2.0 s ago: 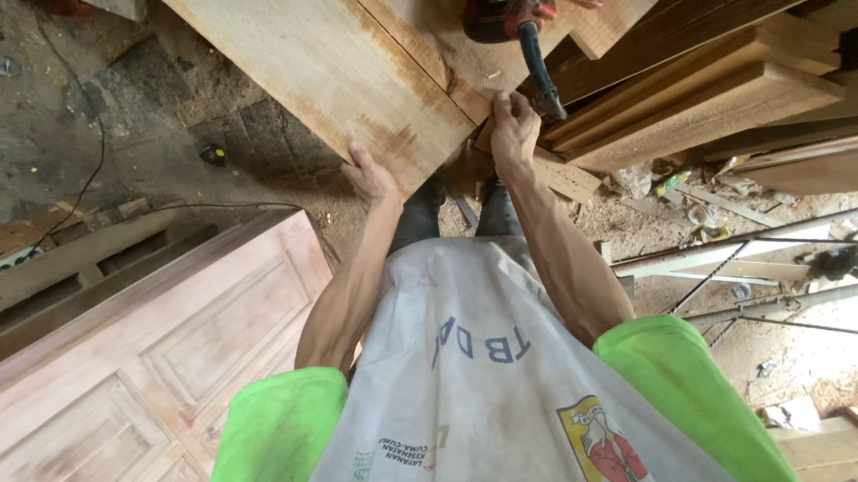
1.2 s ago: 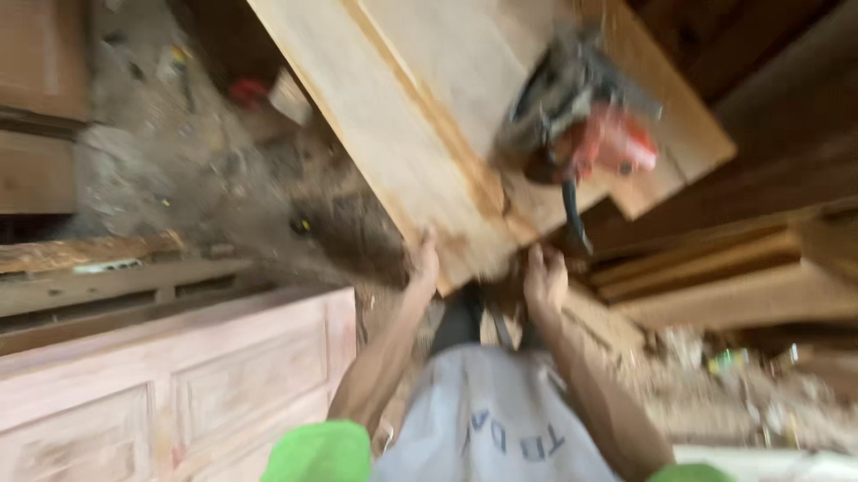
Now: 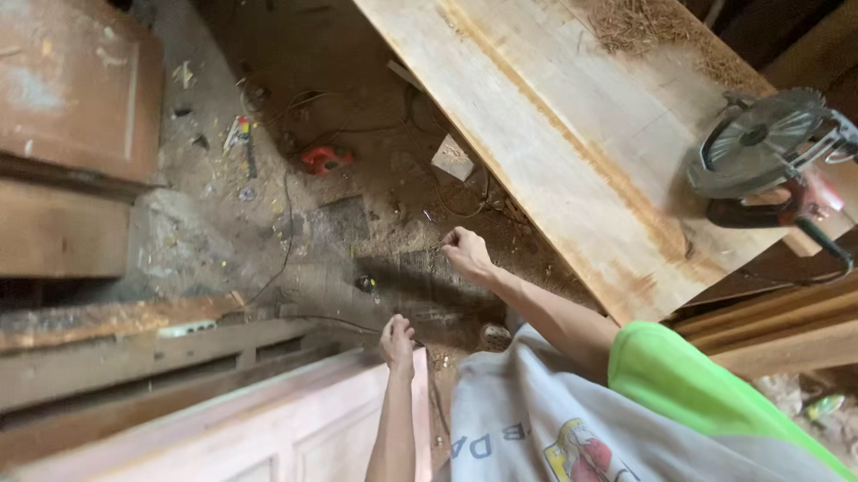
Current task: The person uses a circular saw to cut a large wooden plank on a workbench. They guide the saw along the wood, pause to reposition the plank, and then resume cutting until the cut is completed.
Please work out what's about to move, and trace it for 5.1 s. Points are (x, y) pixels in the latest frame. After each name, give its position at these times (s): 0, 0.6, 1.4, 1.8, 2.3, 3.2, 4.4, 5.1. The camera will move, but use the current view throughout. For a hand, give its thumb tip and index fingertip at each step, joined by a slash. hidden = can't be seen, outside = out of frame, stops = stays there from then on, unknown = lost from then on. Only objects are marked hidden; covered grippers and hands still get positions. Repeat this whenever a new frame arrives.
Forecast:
long pale wooden plank: (530, 154) (530, 154) (390, 75) (374, 83) (379, 90) (366, 76) (352, 44) (343, 36)
left hand: (397, 317)/(399, 315) (315, 114)/(315, 116) outside outside outside outside outside outside
right hand: (448, 248)/(449, 246) (335, 12)/outside outside outside outside outside outside outside

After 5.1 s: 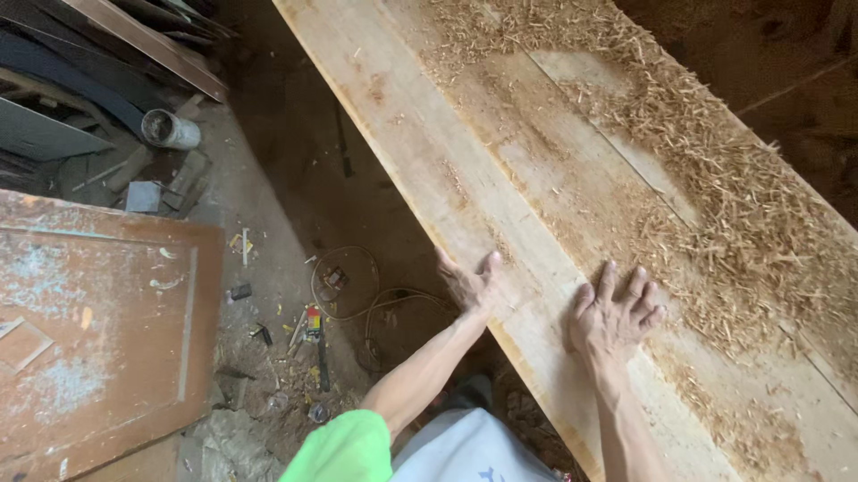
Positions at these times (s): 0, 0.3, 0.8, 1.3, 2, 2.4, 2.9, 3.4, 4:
long pale wooden plank: (516, 268) (517, 274) (578, 293) outside stops
left hand: (501, 246)/(433, 240) (503, 254)/(438, 248) (554, 251)/(498, 230) (712, 459)/(722, 402) outside outside unknown
right hand: (590, 284)/(613, 261) (591, 286)/(612, 265) (640, 293)/(678, 273) outside outside outside unknown

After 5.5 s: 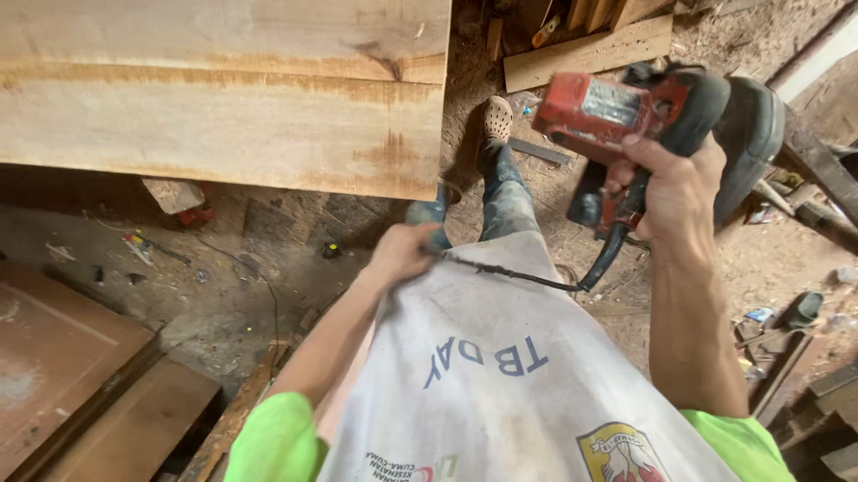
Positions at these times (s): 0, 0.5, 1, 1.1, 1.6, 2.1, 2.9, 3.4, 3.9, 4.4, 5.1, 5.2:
red and grey circular saw: (660, 137) (614, 117) (487, 75) (474, 68) (391, 121) (359, 146) (406, 123) (483, 131) (539, 82) (539, 64) (519, 67) (518, 68)
left hand: (431, 258)/(439, 226) (341, 237)/(338, 237) (327, 237)/(329, 233) (330, 242)/(329, 239) (304, 258)/(296, 250) (281, 162)/(227, 159) (299, 150)/(245, 152) (387, 143)/(329, 132) (440, 135)/(359, 118) (429, 131)/(358, 124) (423, 132)/(354, 128) (422, 130)/(353, 127)
right hand: (631, 141)/(642, 124) (585, 119)/(590, 104) (479, 114)/(479, 91) (471, 109)/(470, 90) (366, 168)/(358, 134) (341, 204)/(338, 159) (361, 159)/(390, 142) (486, 184)/(485, 157) (554, 153)/(540, 118) (537, 129)/(540, 102) (527, 138)/(522, 108) (532, 141)/(519, 109)

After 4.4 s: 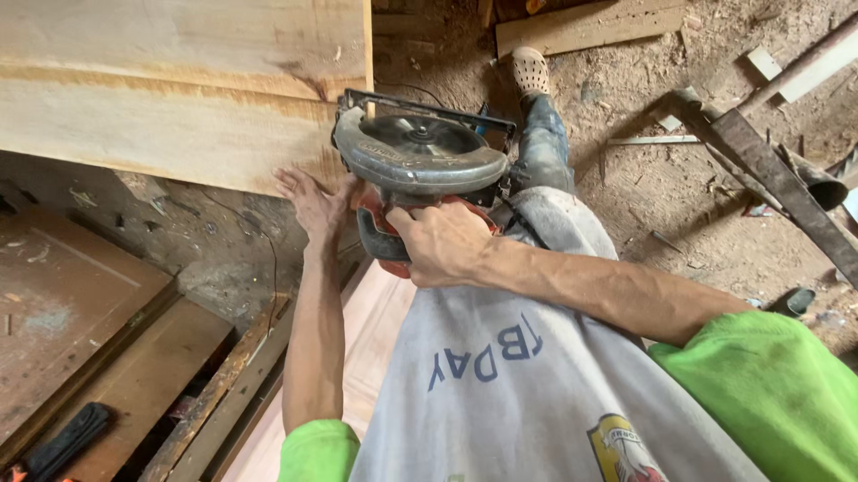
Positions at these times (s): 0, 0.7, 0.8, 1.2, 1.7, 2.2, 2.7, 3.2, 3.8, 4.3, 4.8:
red and grey circular saw: (418, 167) (399, 162) (398, 163) (401, 165) (404, 161) (401, 158) (398, 158) (397, 155) (399, 155) (394, 156) (391, 156)
left hand: (355, 177)/(287, 166) (350, 176)/(283, 169) (347, 176)/(282, 169) (341, 176)/(285, 175) (342, 177)/(288, 173) (337, 177)/(286, 172) stops
right hand: (388, 260)/(401, 223) (387, 258)/(393, 218) (394, 260)/(389, 219) (403, 256)/(399, 219) (378, 259)/(396, 219) (377, 256)/(387, 217) (376, 255)/(387, 218) (374, 252)/(387, 213) (375, 252)/(385, 217) stops

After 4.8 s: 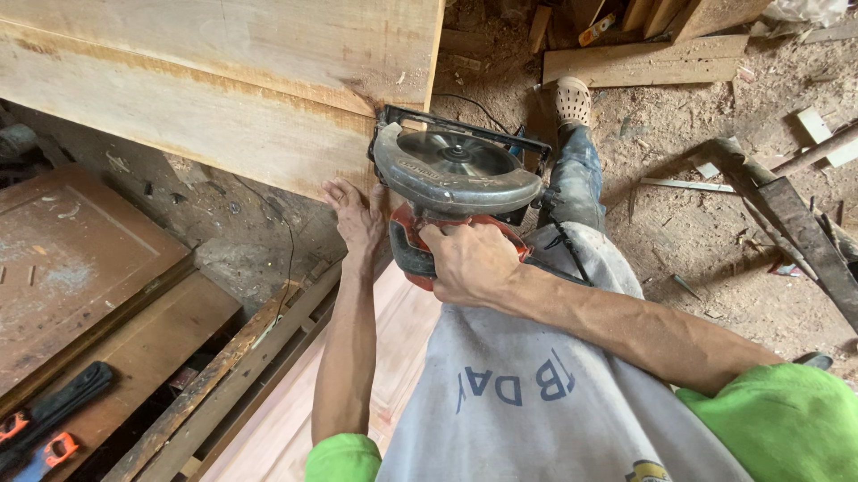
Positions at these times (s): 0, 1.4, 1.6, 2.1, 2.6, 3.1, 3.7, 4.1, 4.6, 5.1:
red and grey circular saw: (454, 182) (445, 182) (443, 181) (436, 176) (433, 175) (427, 175) (421, 173) (415, 171) (407, 167) (406, 175)
left hand: (381, 186)/(336, 178) (376, 189)/(341, 180) (374, 190)/(342, 180) (371, 202)/(341, 180) (373, 211)/(339, 180) (372, 212)/(338, 181) (371, 213)/(339, 182) (373, 213)/(341, 183) (359, 210)/(314, 186) (361, 215)/(295, 186)
right hand: (423, 271)/(435, 239) (407, 277)/(427, 240) (403, 277)/(426, 240) (400, 271)/(416, 233) (395, 266)/(411, 235) (390, 264)/(406, 231) (378, 262)/(397, 229) (373, 263)/(393, 230) (378, 255)/(388, 227) (383, 261)/(388, 231)

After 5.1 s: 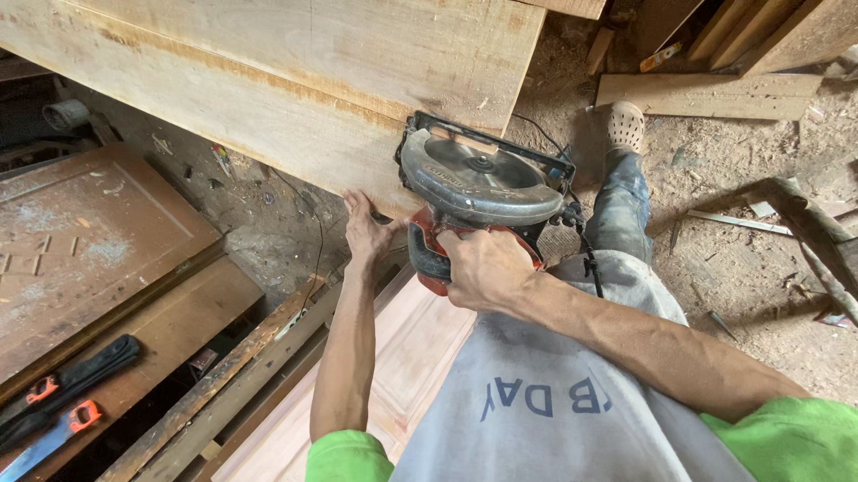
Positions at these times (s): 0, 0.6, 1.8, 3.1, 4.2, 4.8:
red and grey circular saw: (477, 190) (471, 189) (458, 182) (432, 175) (404, 169) (395, 168)
left hand: (411, 222)/(350, 188) (409, 220)/(354, 189) (402, 218)/(354, 189) (387, 216)/(355, 191) (402, 230)/(349, 196) (335, 208)/(372, 188)
right hand: (448, 273)/(453, 244) (450, 271)/(448, 246) (424, 263)/(432, 237) (393, 259)/(405, 231) (364, 257)/(382, 230) (361, 256)/(368, 224)

